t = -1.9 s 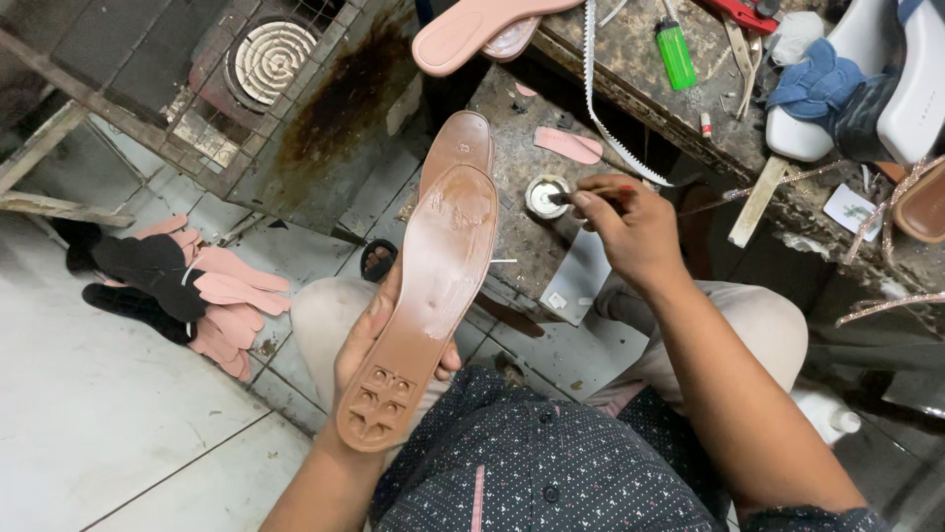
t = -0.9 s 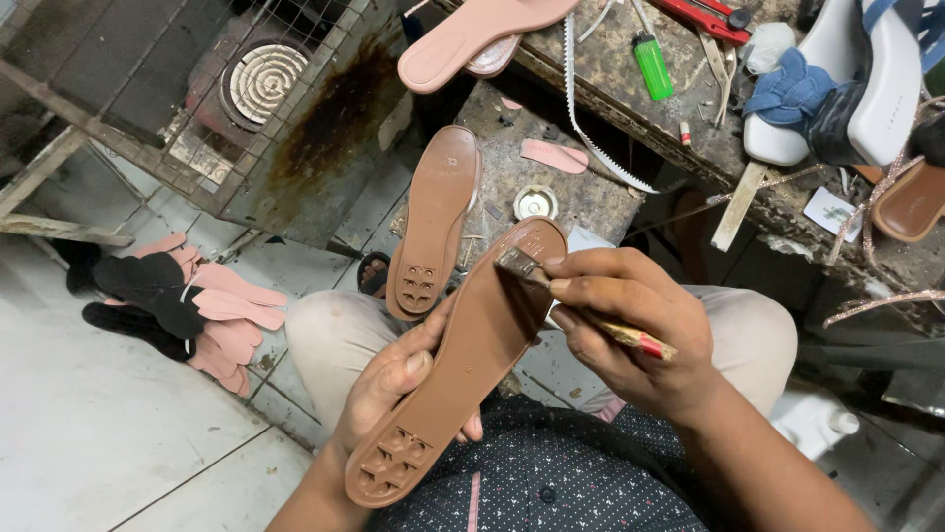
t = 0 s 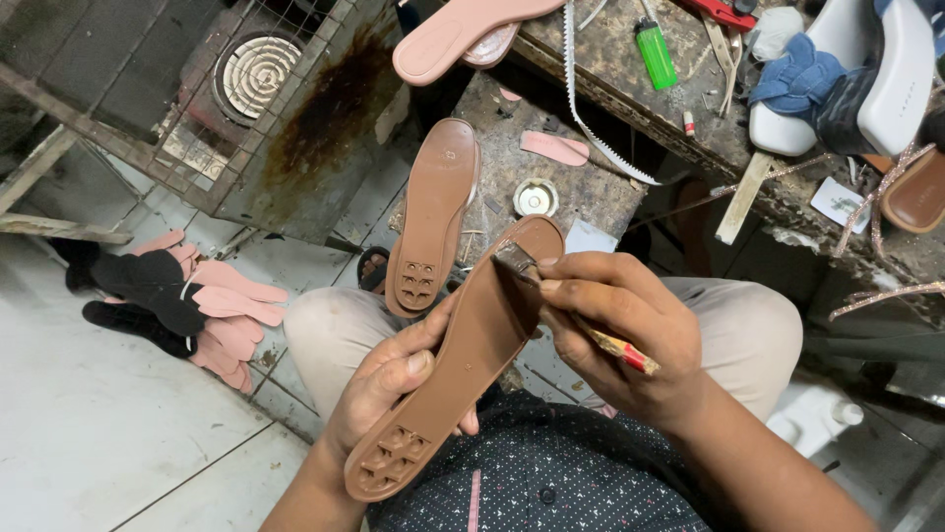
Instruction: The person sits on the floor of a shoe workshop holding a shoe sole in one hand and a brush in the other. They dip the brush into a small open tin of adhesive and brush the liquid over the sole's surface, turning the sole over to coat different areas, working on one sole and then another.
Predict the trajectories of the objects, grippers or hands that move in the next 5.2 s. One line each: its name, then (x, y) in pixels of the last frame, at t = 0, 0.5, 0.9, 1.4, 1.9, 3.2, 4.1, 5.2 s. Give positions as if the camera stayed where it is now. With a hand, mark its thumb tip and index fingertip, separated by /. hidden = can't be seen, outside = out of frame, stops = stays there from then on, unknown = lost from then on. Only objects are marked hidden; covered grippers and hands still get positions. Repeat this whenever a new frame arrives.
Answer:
brown rubber shoe sole: (459, 359) (457, 356) (459, 356) (458, 349) (454, 347) (428, 292) (473, 326) (483, 340)
glue brush with red-tipped handle: (576, 310) (552, 350) (577, 304) (555, 337) (553, 324) (555, 195) (615, 297) (589, 304)
left hand: (421, 357)/(474, 300) (417, 352)/(464, 294) (423, 351)/(473, 297) (421, 337)/(466, 288) (418, 335)/(468, 287) (359, 314)/(419, 270) (392, 345)/(464, 286) (411, 361)/(481, 299)
right hand: (551, 315)/(554, 286) (535, 359)/(529, 329) (551, 302)/(558, 275) (525, 336)/(529, 314) (527, 322)/(533, 296) (540, 204)/(551, 192) (607, 320)/(603, 295) (564, 318)/(567, 284)

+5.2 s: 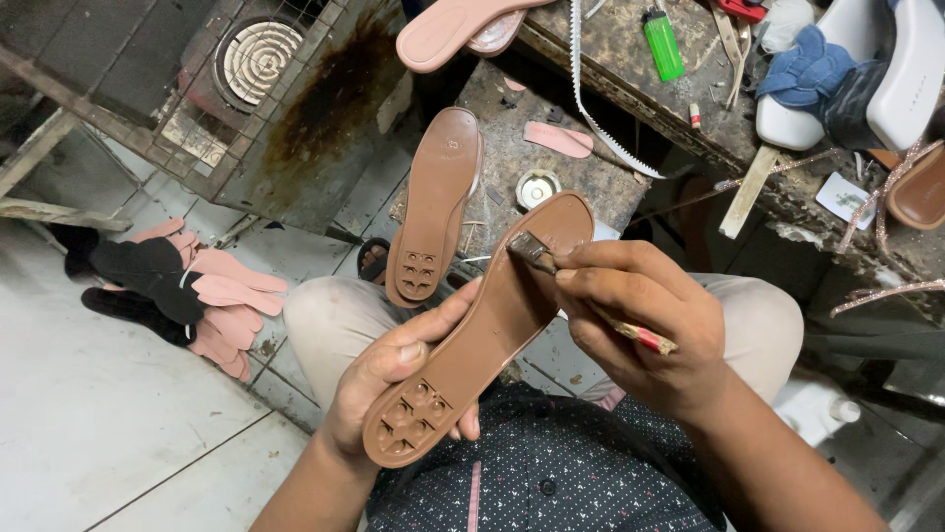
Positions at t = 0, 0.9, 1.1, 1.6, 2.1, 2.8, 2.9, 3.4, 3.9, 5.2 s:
brown rubber shoe sole: (483, 331) (478, 317) (481, 311) (488, 300) (489, 299) (396, 260) (398, 261) (427, 239) (520, 249) (514, 253)
glue brush with red-tipped handle: (591, 296) (584, 292) (566, 306) (557, 333) (560, 323) (560, 189) (561, 191) (614, 199) (570, 321) (565, 326)
left hand: (411, 350)/(482, 290) (412, 337)/(480, 276) (420, 337)/(477, 275) (425, 325)/(483, 264) (427, 323)/(479, 265) (401, 343)/(342, 262) (404, 329)/(352, 266) (425, 328)/(368, 262) (493, 360)/(457, 280) (490, 355)/(458, 280)
right hand: (565, 310)/(569, 275) (550, 299)/(563, 274) (539, 312)/(545, 289) (532, 344)/(530, 316) (538, 332)/(540, 305) (546, 200)/(552, 185) (546, 197)/(552, 184) (605, 197)/(599, 186) (548, 334)/(551, 309) (541, 332)/(541, 302)

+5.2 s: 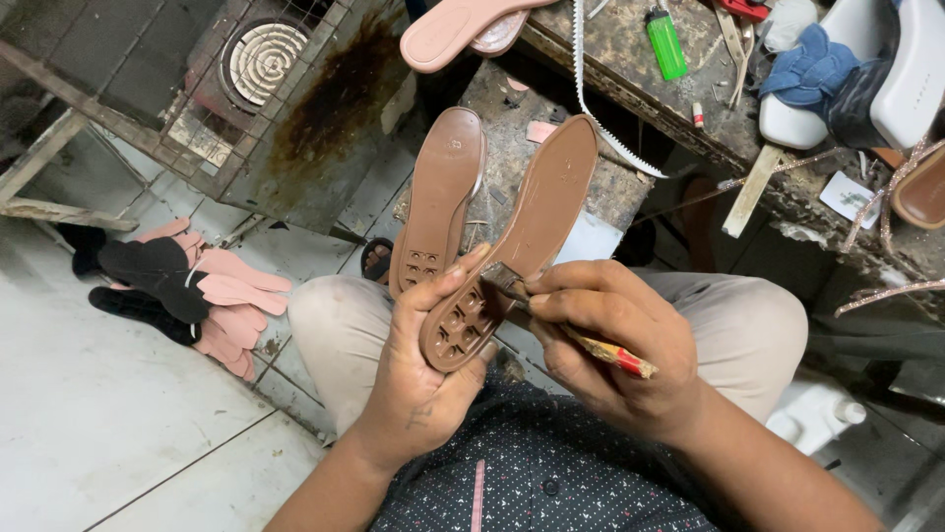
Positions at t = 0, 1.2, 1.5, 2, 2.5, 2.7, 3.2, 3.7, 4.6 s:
brown rubber shoe sole: (517, 251) (514, 252) (514, 247) (524, 241) (528, 244) (525, 242) (524, 245) (528, 250) (469, 337)
glue brush with red-tipped handle: (567, 324) (586, 304) (576, 299) (586, 295) (555, 319) (538, 342) (532, 346) (519, 371) (553, 180)
left hand: (493, 353)/(461, 278) (487, 347)/(455, 268) (488, 347)/(460, 271) (501, 344)/(467, 269) (507, 341)/(476, 262) (511, 344)/(472, 260) (508, 342)/(470, 257) (505, 343)/(479, 254) (413, 356)/(400, 271)
right hand: (543, 330)/(543, 300) (553, 307)/(565, 281) (546, 294)/(560, 270) (561, 300)/(571, 275) (518, 318)/(538, 292) (503, 341)/(522, 313) (507, 351)/(512, 316) (495, 380)/(491, 344) (539, 187)/(550, 180)

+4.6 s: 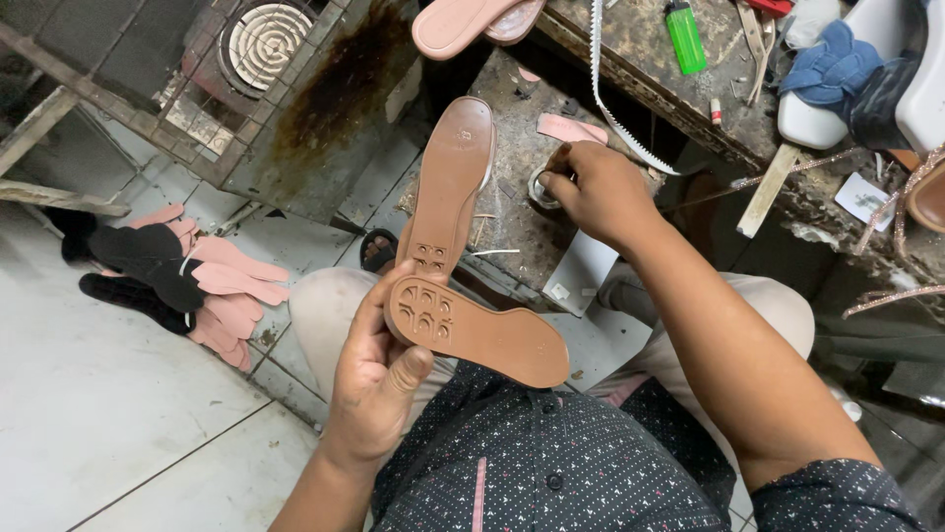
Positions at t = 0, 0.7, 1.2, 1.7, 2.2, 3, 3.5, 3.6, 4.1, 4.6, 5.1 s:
brown rubber shoe sole: (480, 334) (498, 328) (538, 312) (552, 295) (549, 286) (511, 318) (504, 317) (504, 318) (397, 349) (354, 379) (378, 383)
glue brush with red-tipped handle: (561, 174) (582, 165) (600, 340) (559, 361) (566, 343) (564, 354) (567, 348) (566, 348) (599, 176) (566, 171) (629, 214)
left hand: (423, 353)/(408, 265) (424, 334)/(433, 255) (480, 348)/(483, 261) (491, 354)/(484, 263) (490, 355)/(481, 267) (480, 343)/(487, 262) (483, 342)/(492, 262) (476, 341)/(492, 262) (321, 252)/(381, 247) (373, 252)/(426, 265) (429, 253)/(481, 260)
right hand: (547, 182)/(558, 174) (572, 172)/(581, 163) (561, 348)/(564, 317) (515, 363)/(525, 332) (521, 335)/(533, 308) (526, 364)/(524, 333) (529, 358)/(527, 326) (531, 366)/(525, 331) (579, 187)/(585, 176) (552, 188)/(562, 176) (603, 231)/(598, 211)

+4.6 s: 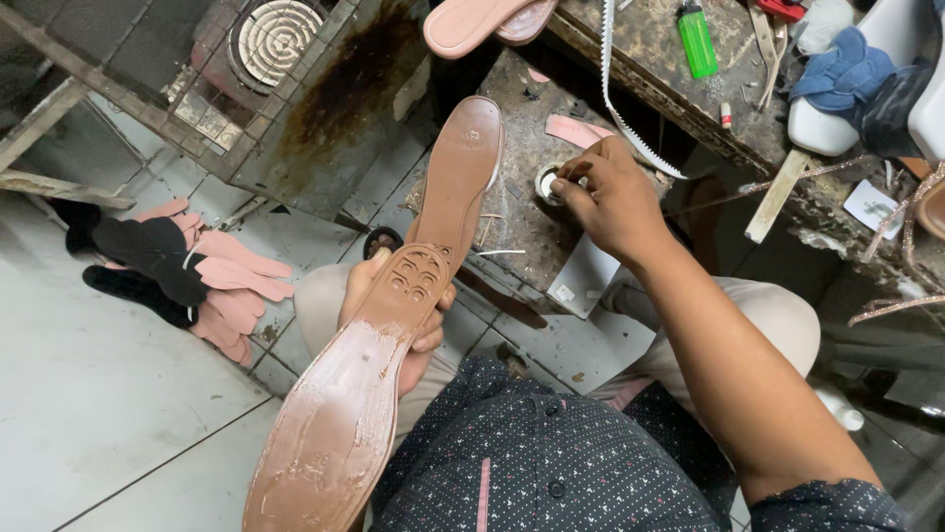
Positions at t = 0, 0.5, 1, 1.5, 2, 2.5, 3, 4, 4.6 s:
brown rubber shoe sole: (357, 377) (381, 382) (396, 388) (400, 384) (404, 387) (401, 388) (404, 386) (419, 381) (418, 375)
glue brush with red-tipped handle: (573, 173) (637, 217) (554, 328) (550, 340) (551, 339) (571, 317) (553, 323) (529, 354) (546, 315)
left hand: (378, 250)/(431, 265) (434, 252)/(486, 260) (458, 254)/(512, 258) (454, 260)/(505, 262) (460, 264)/(506, 263) (451, 262)/(499, 260) (462, 264)/(510, 262) (469, 250)/(510, 255) (469, 243)/(516, 248)
right hand: (558, 189)/(568, 177) (610, 234)/(605, 213) (522, 336)/(517, 306) (522, 342)/(517, 313) (523, 328)/(522, 300) (532, 309)/(543, 286) (525, 316)/(528, 289) (495, 353)/(496, 327) (512, 308)/(518, 284)

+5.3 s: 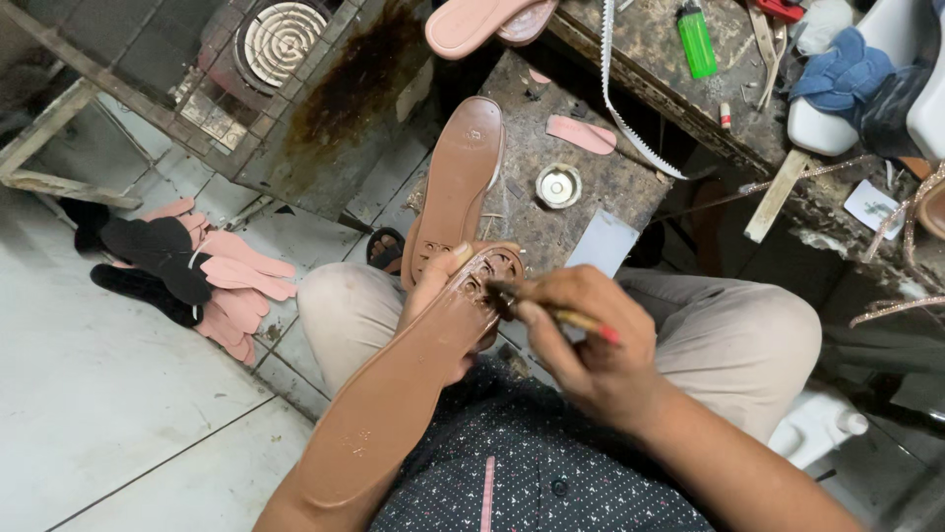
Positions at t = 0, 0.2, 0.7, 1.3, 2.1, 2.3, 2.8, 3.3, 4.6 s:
brown rubber shoe sole: (416, 365) (409, 362) (404, 360) (469, 286) (547, 288) (543, 281) (551, 274) (550, 285) (550, 283)
glue brush with red-tipped handle: (554, 312) (545, 360) (646, 268) (613, 287) (572, 350) (600, 318) (654, 222) (584, 183) (659, 252)
left hand: (456, 248)/(508, 253) (455, 247)/(507, 254) (440, 240)/(499, 246) (385, 227)/(420, 164) (480, 321)/(500, 239) (476, 329)/(488, 249) (477, 318)/(479, 269) (498, 330)/(489, 282) (481, 336)/(472, 290)
right hand: (515, 324)/(519, 305) (529, 369)/(524, 349) (621, 273)/(620, 254) (582, 295)/(586, 272) (527, 347)/(541, 321) (563, 318)/(578, 290) (641, 223)/(642, 211) (568, 192)/(581, 181) (642, 248)/(650, 249)

